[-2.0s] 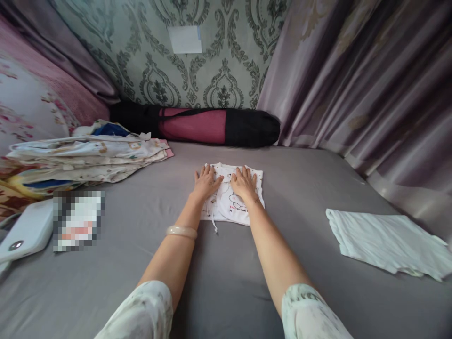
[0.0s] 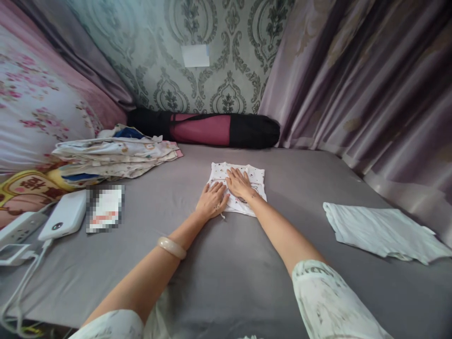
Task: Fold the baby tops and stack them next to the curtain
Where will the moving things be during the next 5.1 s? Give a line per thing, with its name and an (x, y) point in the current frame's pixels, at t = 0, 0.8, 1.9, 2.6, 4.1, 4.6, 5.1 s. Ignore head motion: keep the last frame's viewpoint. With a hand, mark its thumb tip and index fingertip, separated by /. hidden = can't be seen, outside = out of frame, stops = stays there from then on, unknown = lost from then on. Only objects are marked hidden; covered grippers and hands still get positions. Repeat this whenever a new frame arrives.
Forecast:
left hand: (228, 195)/(228, 187) (228, 197)/(222, 187) (228, 197)/(224, 186) (233, 200)/(231, 188) (207, 211)/(205, 213) (209, 201)/(211, 202) (211, 203)/(215, 202)
right hand: (227, 177)/(227, 170) (218, 171)/(219, 165) (230, 168)/(233, 161) (247, 173)/(250, 167) (262, 218)/(254, 214) (260, 216)/(255, 214) (261, 209)/(254, 207)

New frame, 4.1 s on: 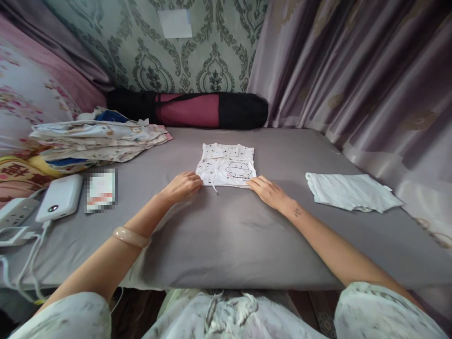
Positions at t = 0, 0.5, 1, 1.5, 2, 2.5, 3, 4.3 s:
left hand: (201, 186)/(200, 189) (203, 177)/(205, 179) (205, 178)/(209, 178) (201, 185)/(210, 183) (202, 178)/(207, 176) (206, 158)/(210, 155) (207, 153)/(211, 151) (207, 150)/(204, 147)
right hand: (253, 188)/(246, 186) (251, 187)/(246, 186) (252, 181)/(245, 180) (259, 187)/(247, 186) (261, 183)/(249, 180) (253, 160)/(248, 155) (252, 154)/(247, 153) (253, 149)/(253, 146)

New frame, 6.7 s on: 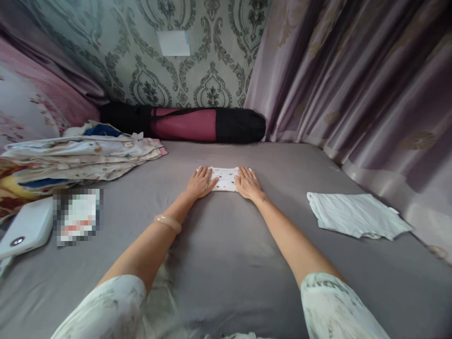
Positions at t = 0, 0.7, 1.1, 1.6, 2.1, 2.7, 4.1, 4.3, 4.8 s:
left hand: (217, 179)/(212, 170) (223, 179)/(222, 172) (223, 180)/(221, 172) (209, 181)/(207, 174) (204, 180)/(205, 171) (189, 175)/(192, 167) (211, 182)/(213, 174) stops
right hand: (236, 177)/(240, 169) (229, 178)/(229, 170) (228, 178)/(229, 171) (216, 177)/(217, 170) (211, 175)/(214, 167) (206, 176)/(209, 167) (215, 180)/(212, 171) (214, 180)/(211, 172) (220, 178)/(220, 171)

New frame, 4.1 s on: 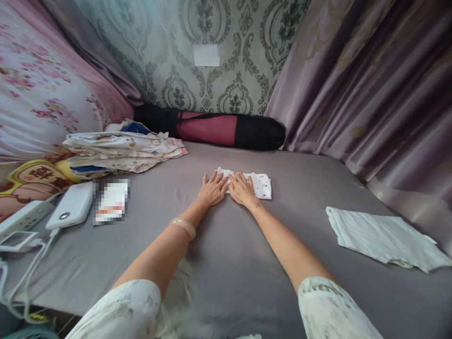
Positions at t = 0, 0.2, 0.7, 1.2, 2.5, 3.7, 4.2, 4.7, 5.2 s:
right hand: (231, 184)/(229, 175) (231, 183)/(228, 175) (237, 182)/(237, 175) (241, 182)/(245, 175) (256, 181)/(257, 178) (260, 181)/(258, 179) (264, 178)/(261, 174) (275, 184)/(270, 184) (272, 182)/(272, 182)

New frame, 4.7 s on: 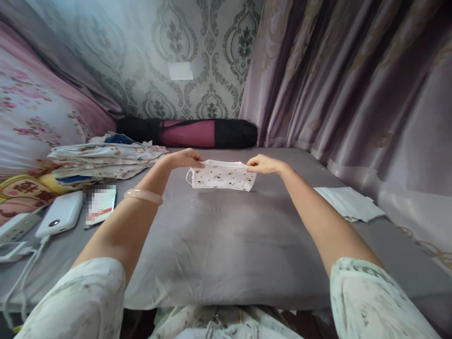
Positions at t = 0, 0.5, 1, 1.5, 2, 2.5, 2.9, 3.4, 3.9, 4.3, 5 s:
left hand: (204, 167)/(205, 168) (205, 165)/(206, 167) (198, 171)/(205, 170) (194, 189)/(205, 188) (206, 180)/(212, 178) (221, 179)/(222, 173) (221, 180)/(222, 174) (220, 179)/(219, 172) (219, 180)/(217, 173) (211, 178)/(210, 172) (209, 179)/(211, 174)
right hand: (248, 170)/(245, 172) (246, 169)/(246, 170) (250, 174)/(242, 174) (251, 188)/(241, 189) (242, 182)/(234, 179) (224, 179)/(223, 172) (224, 181)/(223, 173) (226, 179)/(226, 172) (226, 180)/(226, 173) (234, 177)/(235, 170) (233, 178)/(234, 171)

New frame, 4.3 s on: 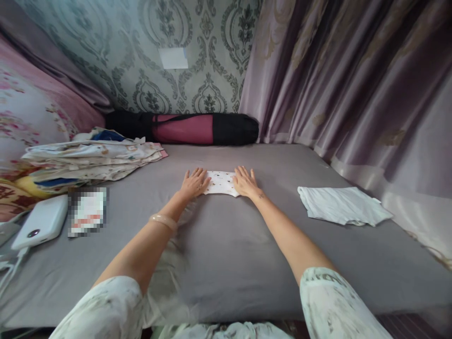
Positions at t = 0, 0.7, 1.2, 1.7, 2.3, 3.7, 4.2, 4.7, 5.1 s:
left hand: (209, 178)/(208, 172) (207, 180)/(209, 174) (208, 182)/(209, 176) (207, 181)/(209, 176) (206, 181)/(208, 175) (189, 172)/(192, 168) (188, 170)/(194, 168) (206, 179)/(208, 172) (209, 182)/(211, 176)
right hand: (234, 178)/(235, 170) (232, 178)/(234, 170) (231, 179)/(233, 173) (221, 179)/(223, 172) (214, 179)/(216, 171) (199, 178)/(202, 170) (194, 181)/(195, 172) (213, 178)/(213, 170) (214, 181)/(213, 172)

